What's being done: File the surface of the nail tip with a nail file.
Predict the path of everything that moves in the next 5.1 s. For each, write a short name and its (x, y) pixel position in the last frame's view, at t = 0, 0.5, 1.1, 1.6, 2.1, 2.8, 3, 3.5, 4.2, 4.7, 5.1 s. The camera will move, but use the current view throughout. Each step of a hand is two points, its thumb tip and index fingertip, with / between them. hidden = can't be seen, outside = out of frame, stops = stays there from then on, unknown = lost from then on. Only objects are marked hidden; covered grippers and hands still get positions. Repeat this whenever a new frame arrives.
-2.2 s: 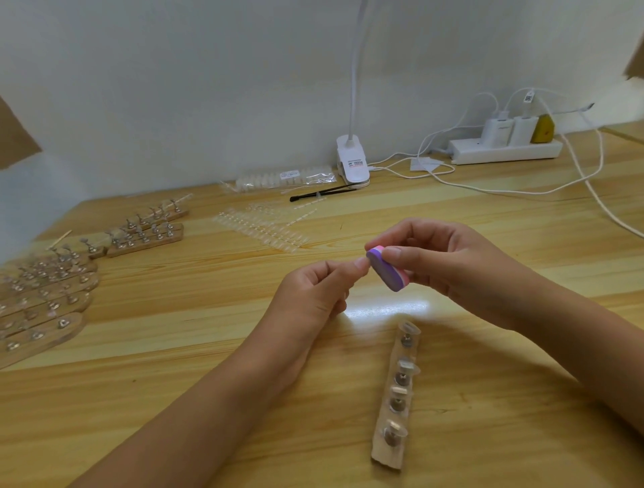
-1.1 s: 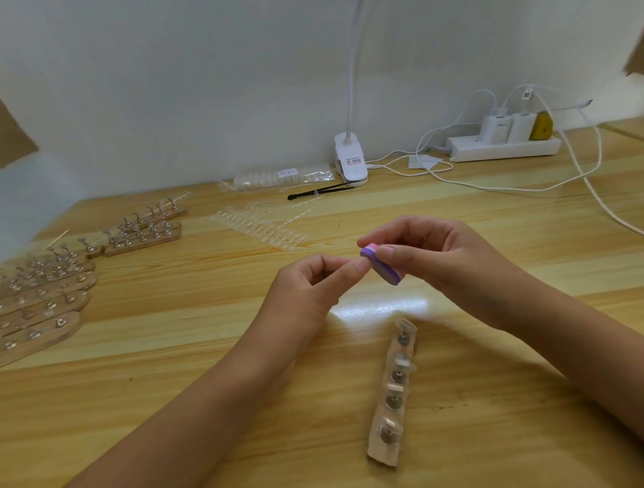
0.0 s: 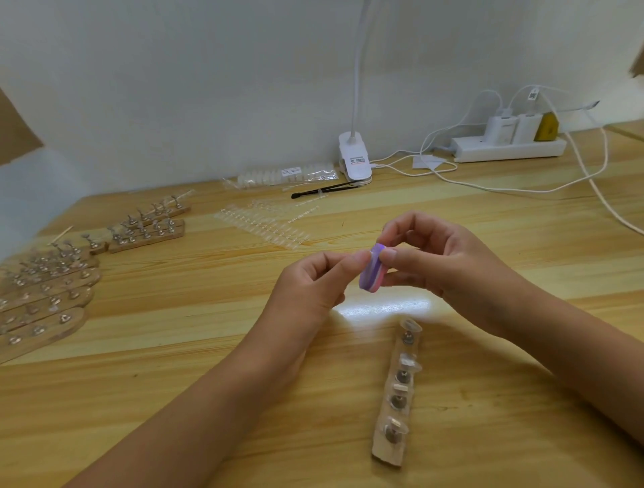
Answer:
purple and pink nail buffer: (373, 268) (373, 267) (381, 261) (392, 273) (394, 272) (394, 238) (401, 231) (396, 244) stops
metal stand with clear nail tip: (367, 256) (366, 255) (367, 257) (372, 258) (370, 257) (368, 256) (384, 279) (399, 334) (408, 347) stops
metal stand with clear nail tip: (406, 372) (406, 372) (406, 372) (406, 372) (406, 372) (406, 372) (406, 372) (406, 372) (406, 372) (407, 370) (390, 345)
left hand: (374, 252)/(374, 272) (379, 250)/(373, 275) (375, 257)/(370, 278) (384, 257)/(376, 278) (397, 280)/(392, 288) (373, 256)/(373, 271) (388, 273)/(388, 292) (404, 321)/(400, 341) (405, 332)/(397, 346) (409, 381)/(403, 361) (395, 357)/(395, 354)
right hand: (385, 256)/(377, 248) (388, 256)/(381, 249) (392, 245)/(384, 238) (389, 255)/(378, 252) (387, 253)/(372, 255) (404, 225)/(392, 222) (412, 215)/(402, 214) (402, 226)/(389, 226) (399, 232)/(385, 232) stops

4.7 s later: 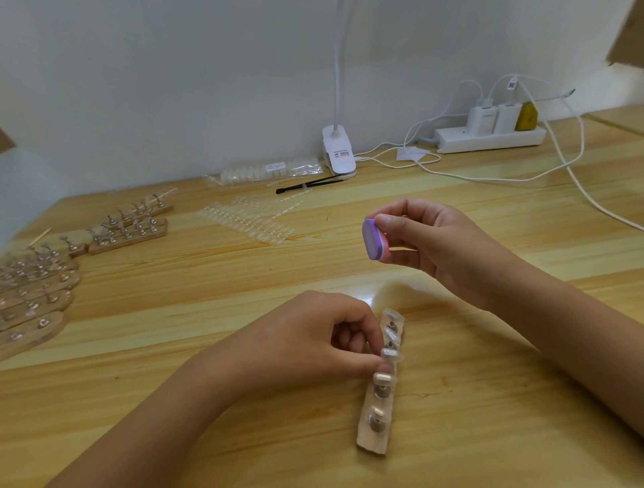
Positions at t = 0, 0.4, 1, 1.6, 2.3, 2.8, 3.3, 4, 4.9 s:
purple and pink nail buffer: (374, 239) (375, 240) (370, 246) (359, 246) (347, 255) (349, 260) (349, 251) (366, 247) (370, 265)
metal stand with clear nail tip: (387, 359) (371, 336) (345, 254) (344, 253) (340, 247) (340, 248) (339, 247) (350, 255) (358, 265)
left hand: (390, 370)/(385, 351) (376, 347)/(377, 344) (345, 261)/(351, 254) (348, 253)/(359, 242) (335, 245)/(354, 247) (340, 246)/(353, 246) (338, 243)/(349, 244) (351, 256)/(359, 254) (359, 269)/(366, 261)
right hand: (379, 222)/(366, 223) (378, 223)/(365, 224) (374, 229)/(356, 232) (373, 230)/(351, 223) (365, 242)/(354, 231) (364, 242)/(348, 234) (365, 241)/(355, 231) (372, 230)/(354, 226) (369, 246)/(346, 246)

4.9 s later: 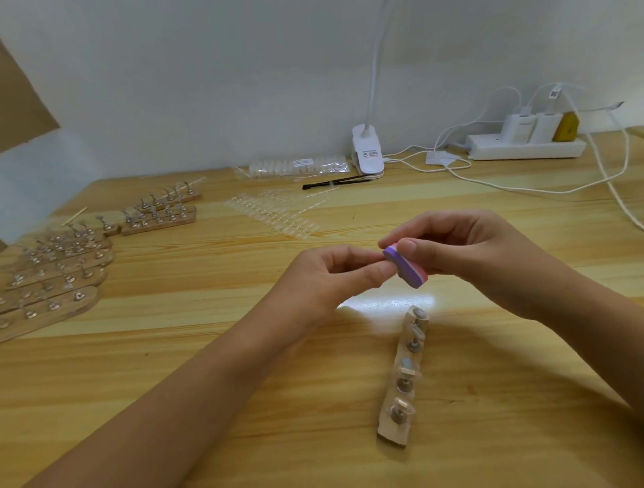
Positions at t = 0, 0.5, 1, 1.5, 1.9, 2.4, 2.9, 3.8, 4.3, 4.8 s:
purple and pink nail buffer: (404, 266) (411, 271) (405, 262) (405, 265) (406, 267) (404, 250) (417, 225) (404, 247) (393, 249) (394, 248)
metal stand with clear nail tip: (392, 265) (402, 275) (397, 271) (405, 280) (395, 269) (403, 271) (397, 265) (386, 256) (384, 256) (384, 251)
left hand: (393, 269)/(398, 262) (404, 276)/(408, 272) (399, 274)/(405, 271) (410, 286)/(412, 278) (401, 274)/(404, 273) (401, 276)/(407, 271) (396, 265)/(400, 267) (383, 246)/(393, 252) (384, 250)/(399, 253) (389, 252)/(391, 245)
right hand: (406, 247)/(381, 245) (410, 249)/(387, 247) (408, 247)/(387, 244) (407, 247)/(385, 243) (407, 247)/(382, 243) (411, 232)/(389, 228) (431, 214)/(417, 209) (411, 225)/(383, 219) (404, 248)/(378, 222) (403, 247)/(375, 220)

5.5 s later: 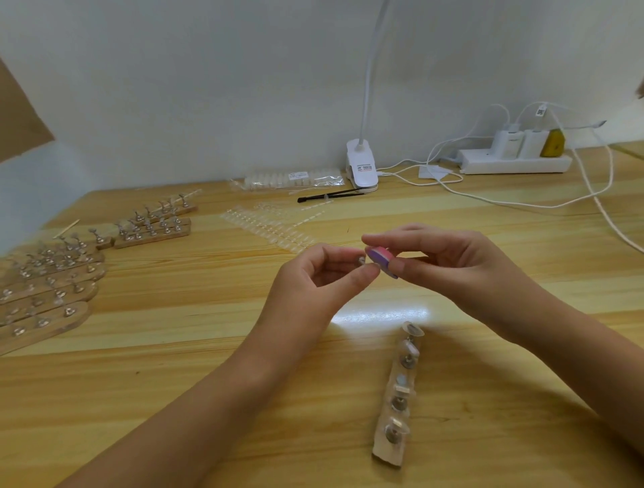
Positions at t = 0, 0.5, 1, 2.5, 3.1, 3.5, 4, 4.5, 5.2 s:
purple and pink nail buffer: (381, 261) (373, 265) (391, 243) (377, 258) (376, 257) (403, 221) (381, 248) (386, 245) (372, 267)
metal stand with clear nail tip: (363, 262) (353, 254) (358, 252) (356, 246) stops
left hand: (375, 267)/(369, 253) (364, 267)/(348, 241) (371, 264)/(354, 233) (374, 255)/(359, 239) (360, 254)/(355, 239) (359, 254)/(355, 239) (361, 256)/(355, 240) stops
right hand: (391, 266)/(363, 241) (381, 274)/(359, 252) (396, 254)/(380, 229) (390, 263)/(377, 235) (391, 262)/(378, 232) (419, 235)/(405, 203) (393, 254)/(371, 224) (398, 252)/(378, 224) (384, 267)/(368, 244)

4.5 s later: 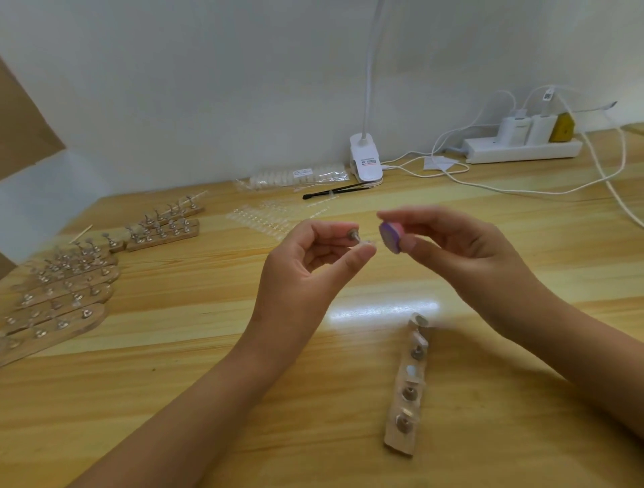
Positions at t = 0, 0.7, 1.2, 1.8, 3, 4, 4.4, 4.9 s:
purple and pink nail buffer: (391, 236) (378, 260) (387, 244) (393, 232) (378, 261) (414, 226) (413, 229) (407, 237)
metal stand with clear nail tip: (357, 237) (357, 239) (364, 242) (362, 239) (363, 236) (405, 340) (374, 350) (383, 349)
left hand: (369, 249)/(358, 230) (372, 247)/(359, 229) (378, 254)/(366, 236) (369, 250)/(362, 233) (365, 240)/(365, 233) (415, 338)/(404, 336) (377, 321)/(386, 320) (369, 351)/(370, 346)
right hand: (404, 243)/(382, 217) (390, 259)/(373, 236) (402, 253)/(395, 220) (402, 249)/(395, 221) (384, 270)/(375, 244) (419, 225)/(410, 206) (419, 228)/(408, 208) (412, 233)/(400, 216)

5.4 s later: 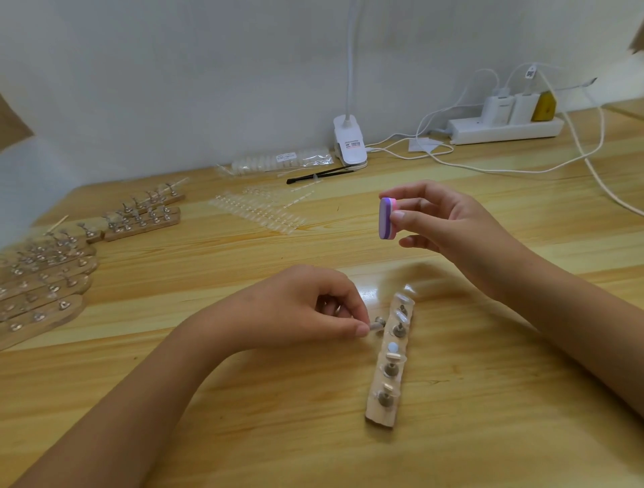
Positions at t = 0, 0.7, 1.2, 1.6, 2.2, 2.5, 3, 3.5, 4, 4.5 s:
purple and pink nail buffer: (387, 217) (385, 222) (385, 223) (386, 222) (392, 214) (412, 237) (408, 219) (388, 257) (386, 242) (383, 249)
metal stand with clear nail tip: (375, 325) (395, 340) (398, 332) stops
metal stand with clear nail tip: (391, 366) (391, 366) (396, 365) (403, 360) (375, 290) (343, 235) (359, 248) (365, 255) (349, 225) (354, 239)
left hand: (369, 330)/(370, 328) (393, 334)/(387, 335) (399, 376)/(382, 352) (412, 373)/(386, 345) (395, 299)/(382, 299) (359, 243)/(349, 255) (375, 257)/(359, 258) (378, 262)/(357, 267) (362, 232)/(369, 241) (367, 246)/(366, 249)
right hand: (392, 214)/(381, 197) (390, 218)/(378, 203) (390, 219)/(378, 205) (390, 220)/(378, 205) (395, 212)/(383, 196) (422, 233)/(394, 225) (417, 219)/(379, 208) (393, 251)/(363, 253) (398, 237)/(360, 234) (388, 245)/(352, 238)

